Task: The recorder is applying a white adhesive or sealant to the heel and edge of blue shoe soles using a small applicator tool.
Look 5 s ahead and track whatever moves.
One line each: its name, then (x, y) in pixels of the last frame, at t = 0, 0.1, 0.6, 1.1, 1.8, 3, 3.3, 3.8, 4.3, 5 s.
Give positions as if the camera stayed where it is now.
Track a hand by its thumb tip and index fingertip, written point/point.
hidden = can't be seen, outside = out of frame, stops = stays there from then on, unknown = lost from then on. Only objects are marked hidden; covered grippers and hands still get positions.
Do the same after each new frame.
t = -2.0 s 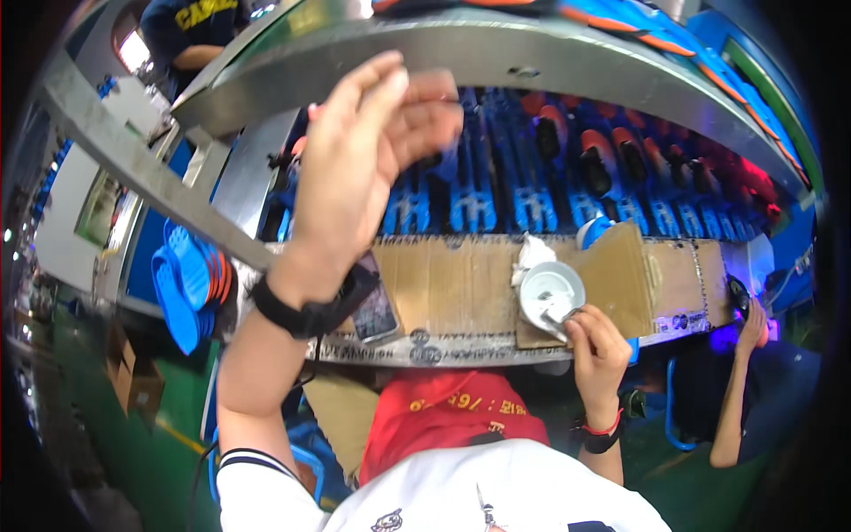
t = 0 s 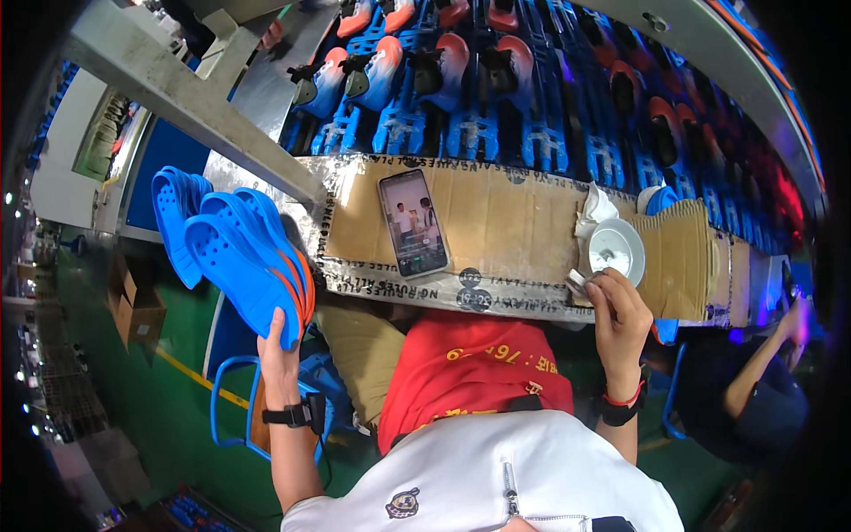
small metal applicator tool: (580, 282) (589, 283) (607, 287) (612, 265) (617, 270) (575, 287) (600, 286) (615, 292) (628, 299) (595, 284)
stack of blue and orange shoe soles: (255, 266) (268, 276) (506, 199) (505, 210) (523, 202) stops
blue and orange shoe sole: hidden hidden hidden hidden (534, 191) (569, 154) (574, 158) hidden outside hidden
left hand: (275, 311)/(276, 303) (287, 336)/(282, 323) (509, 273)/(495, 245) (500, 294)/(478, 253) (524, 277)/(507, 223) (543, 273)/(523, 215) (550, 274)/(528, 218) outside outside (175, 292)/(191, 301)
right hand: (593, 288)/(599, 281) (602, 288)/(608, 283) (622, 290)/(629, 285) (625, 267)/(630, 264) (629, 278)/(633, 275) (588, 297)/(600, 289) (610, 300)/(622, 295) unknown

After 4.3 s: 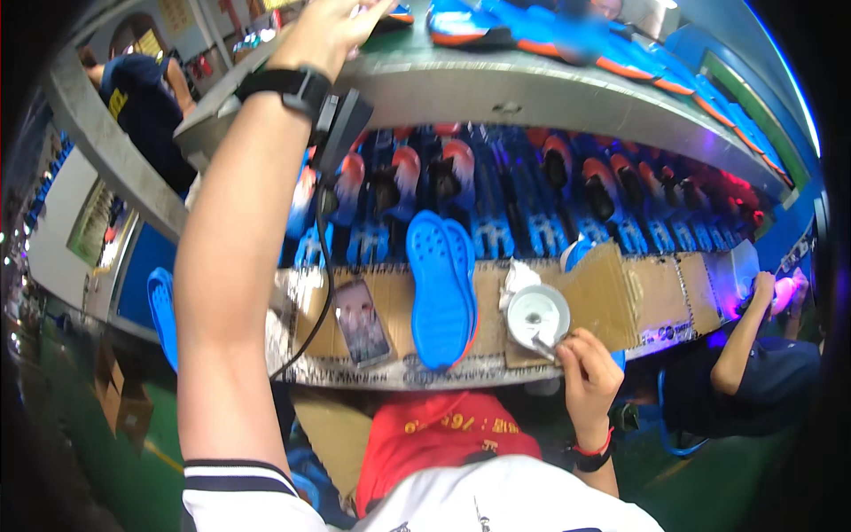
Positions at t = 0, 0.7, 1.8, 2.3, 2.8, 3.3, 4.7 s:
small metal applicator tool: (545, 348) (513, 344) (508, 341) (521, 346) (534, 334) (535, 324) (503, 353)
stack of blue shoe soles: (162, 313) (162, 313) (218, 374) (283, 317) (299, 305) stops
blue and orange shoe sole: hidden hidden hidden hidden (290, 318) (346, 306) (492, 251)
left hand: (379, 13)/(382, 11) (166, 382)/(180, 393) (236, 433)/(236, 421) (293, 370)/(291, 357) (272, 358)/(268, 356) (367, 369)/(354, 334) (477, 347)/(459, 317)
right hand: (564, 350)/(568, 346) (532, 349)/(536, 341) (525, 346)/(529, 339) (538, 347)/(542, 339) (547, 336)/(553, 329) (547, 321)/(551, 318) (517, 359)/(525, 350)

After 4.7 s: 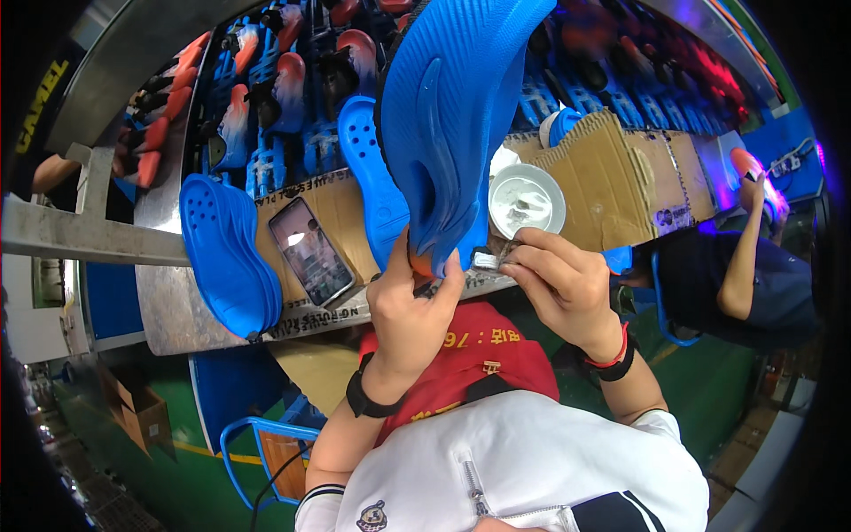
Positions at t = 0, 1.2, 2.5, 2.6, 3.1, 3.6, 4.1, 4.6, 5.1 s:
small metal applicator tool: (491, 261) (556, 227) (515, 250) (511, 251) (477, 268) (466, 272) (471, 268) (527, 235) (526, 239)
blue and orange shoe sole: (452, 126) hidden hidden hidden hidden hidden hidden outside outside
blue and orange shoe sole: hidden hidden (387, 164) (391, 160) (381, 148) (405, 141) (430, 141) (320, 89) hidden
right hand: (510, 265)/(520, 254) (581, 230)/(586, 224) (539, 252)/(545, 242) (533, 257)/(539, 248) (498, 277)/(504, 267) (489, 279)/(495, 267) (491, 274)/(497, 262) (550, 239)/(554, 231) (544, 241)/(550, 234)

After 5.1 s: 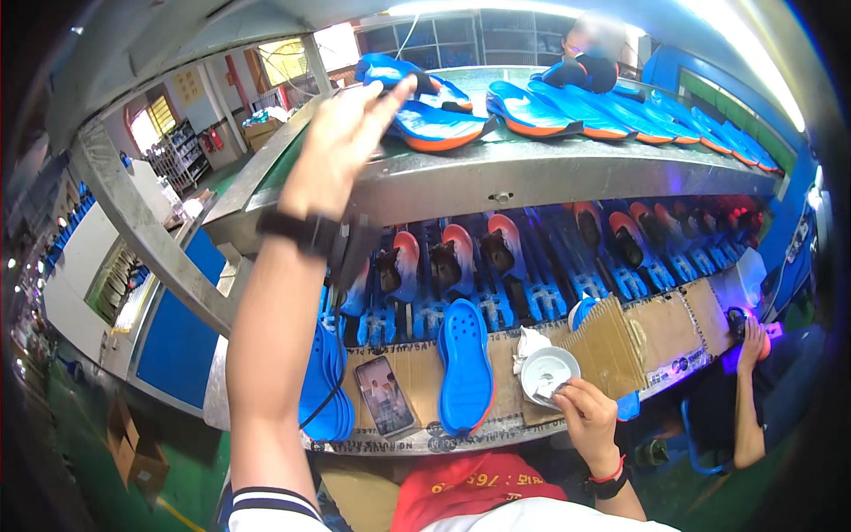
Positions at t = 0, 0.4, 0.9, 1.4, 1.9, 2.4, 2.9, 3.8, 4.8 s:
small metal applicator tool: (547, 396) (541, 401) (531, 399) (526, 402) (482, 423) (483, 425) (512, 404) (544, 399) (509, 415)
blue and orange shoe sole: hidden hidden (316, 372) (386, 364) (433, 339) (443, 340) (439, 327) hidden hidden
blue and orange shoe sole: hidden hidden hidden hidden hidden hidden hidden (330, 372) (430, 343)
left hand: (378, 93)/(384, 89) (343, 260)/(333, 230) (301, 407)/(296, 404) (414, 422)/(398, 394) (452, 421)/(434, 400) (455, 424)/(434, 400) (454, 412)/(424, 384) (315, 372)/(300, 346) (452, 415)/(428, 381)
right hand: (560, 398)/(564, 393) (557, 400)/(559, 394) (545, 402)/(548, 396) (543, 405)/(546, 398) (499, 426)/(502, 419) (500, 428)/(502, 419) (528, 409)/(532, 401) (562, 397)/(565, 390) (525, 419)/(529, 412)

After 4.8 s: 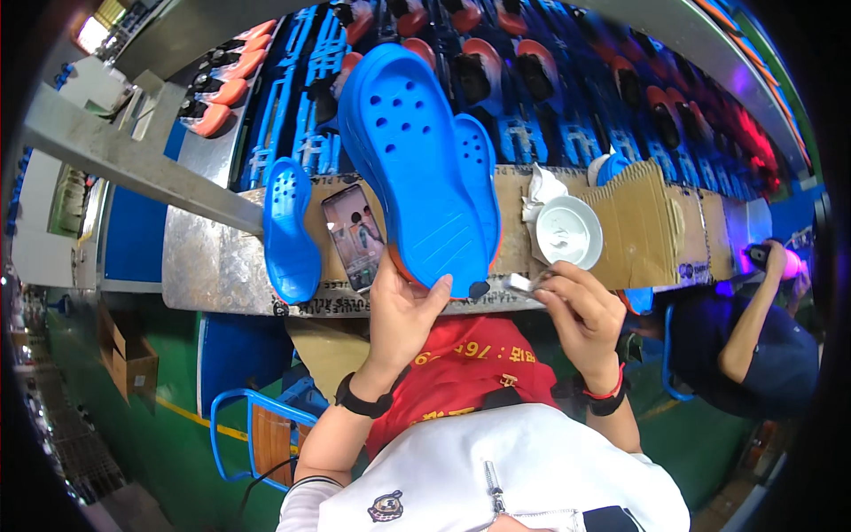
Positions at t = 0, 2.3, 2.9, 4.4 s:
small metal applicator tool: (523, 283) (564, 263) (561, 252) (567, 244)
blue and orange shoe sole: (418, 173) outside hidden hidden
left hand: (448, 276)/(414, 226) outside (440, 252)/(427, 237) (479, 284)/(460, 229)
right hand: (542, 293)/(550, 285) (583, 268)/(589, 263) (576, 253)/(581, 245) (582, 244)/(585, 236)

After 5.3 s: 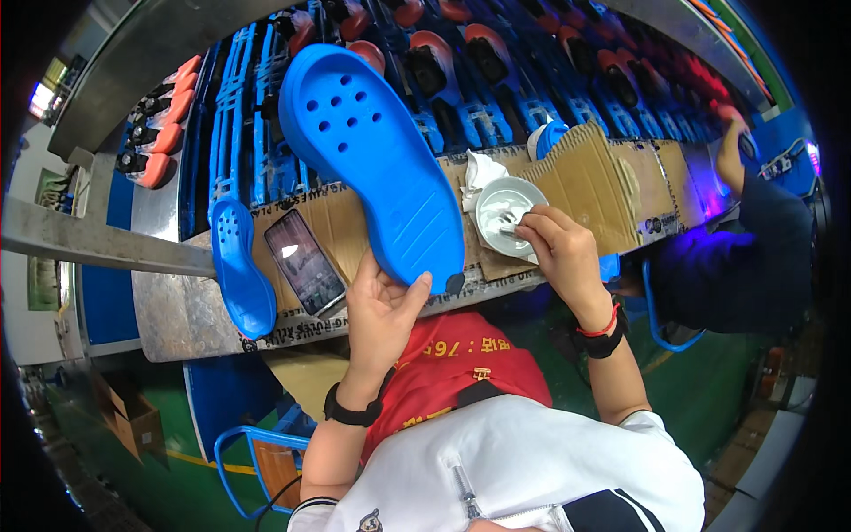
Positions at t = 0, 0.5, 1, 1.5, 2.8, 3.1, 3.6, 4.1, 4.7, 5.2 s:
small metal applicator tool: (511, 230) (474, 270) (466, 276) (482, 262) (521, 251) (510, 252) (517, 256) (513, 256) (456, 287) (451, 295)
stack of blue and orange shoe soles: (376, 219) (376, 219) (376, 219) (376, 219) (376, 219) (376, 219) (363, 211) (352, 218) (355, 185) (359, 186)
blue and orange shoe sole: (383, 173) (401, 146) (425, 149) (453, 141) hidden hidden hidden hidden hidden hidden
left hand: (427, 277)/(405, 239) (433, 274)/(404, 232) (434, 276)/(403, 229) (438, 275)/(409, 225) (291, 254)/(281, 231) (398, 316)/(375, 292) (403, 269)/(394, 248) (427, 296)/(397, 238) (418, 294)/(378, 243) (418, 294)/(380, 244)
right hand: (526, 230)/(529, 222) (492, 277)/(498, 265) (485, 280)/(490, 268) (503, 265)/(508, 255) (541, 245)/(548, 239) (527, 246)/(533, 238) (534, 247)/(540, 240) (531, 248)/(535, 241) (479, 291)/(482, 281) (473, 299)/(476, 288)

